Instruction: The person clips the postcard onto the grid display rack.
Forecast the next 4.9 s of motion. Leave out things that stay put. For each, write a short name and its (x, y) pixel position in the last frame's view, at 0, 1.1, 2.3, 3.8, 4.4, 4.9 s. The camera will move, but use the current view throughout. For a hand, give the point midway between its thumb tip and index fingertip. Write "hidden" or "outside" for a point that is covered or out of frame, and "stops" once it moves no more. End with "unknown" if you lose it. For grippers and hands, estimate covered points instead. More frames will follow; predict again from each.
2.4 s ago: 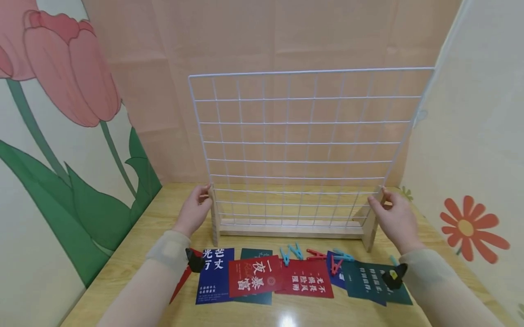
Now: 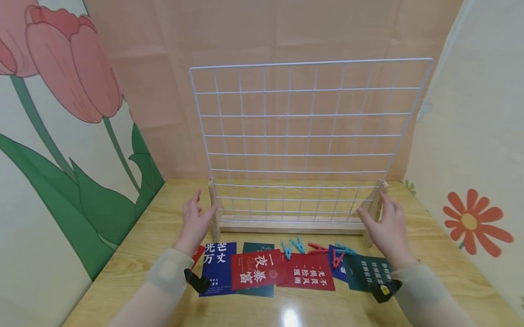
red postcard reading 一夜暴富: (257, 270) (257, 270) (261, 273) (260, 270) (249, 249) (242, 243)
light blue clothespin: (287, 250) (287, 250) hidden (281, 240) (280, 230) (275, 220)

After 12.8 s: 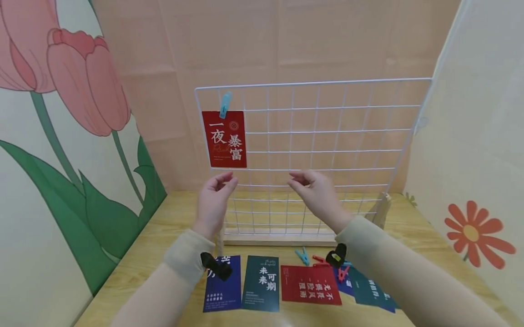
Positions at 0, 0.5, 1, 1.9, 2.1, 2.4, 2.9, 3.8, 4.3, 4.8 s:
left hand: (244, 176) (255, 203) (261, 219) (267, 241) (267, 244) (267, 252) (264, 260) (264, 263) (265, 265) (261, 258)
right hand: (297, 179) (310, 207) (319, 225) (343, 251) (346, 255) (348, 260) (350, 266) (351, 265) (351, 262) (347, 259)

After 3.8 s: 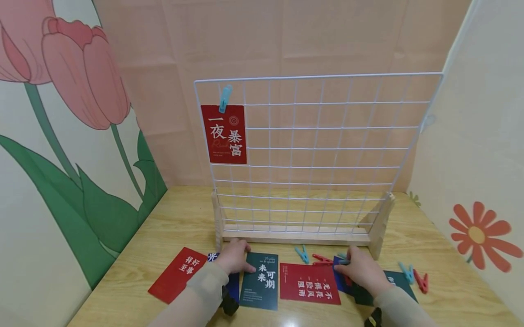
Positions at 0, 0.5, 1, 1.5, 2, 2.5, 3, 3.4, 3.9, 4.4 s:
dark green postcard reading 未来可期: (260, 280) (261, 283) (260, 280) (261, 274) (263, 266) (265, 253) (270, 234) (271, 220) (272, 206) (273, 192)
red clothespin: (347, 279) (344, 273) (341, 267) (337, 262) (332, 254) (326, 234) (324, 213) (319, 198) (315, 181) (313, 166)
left hand: (263, 261) (264, 263) (260, 256) (258, 248) (258, 240) (260, 226) (262, 210) (264, 197) (265, 183) (266, 169)
right hand: (351, 265) (352, 262) (348, 259) (345, 255) (341, 246) (337, 228) (336, 207) (332, 191) (328, 177) (327, 161)

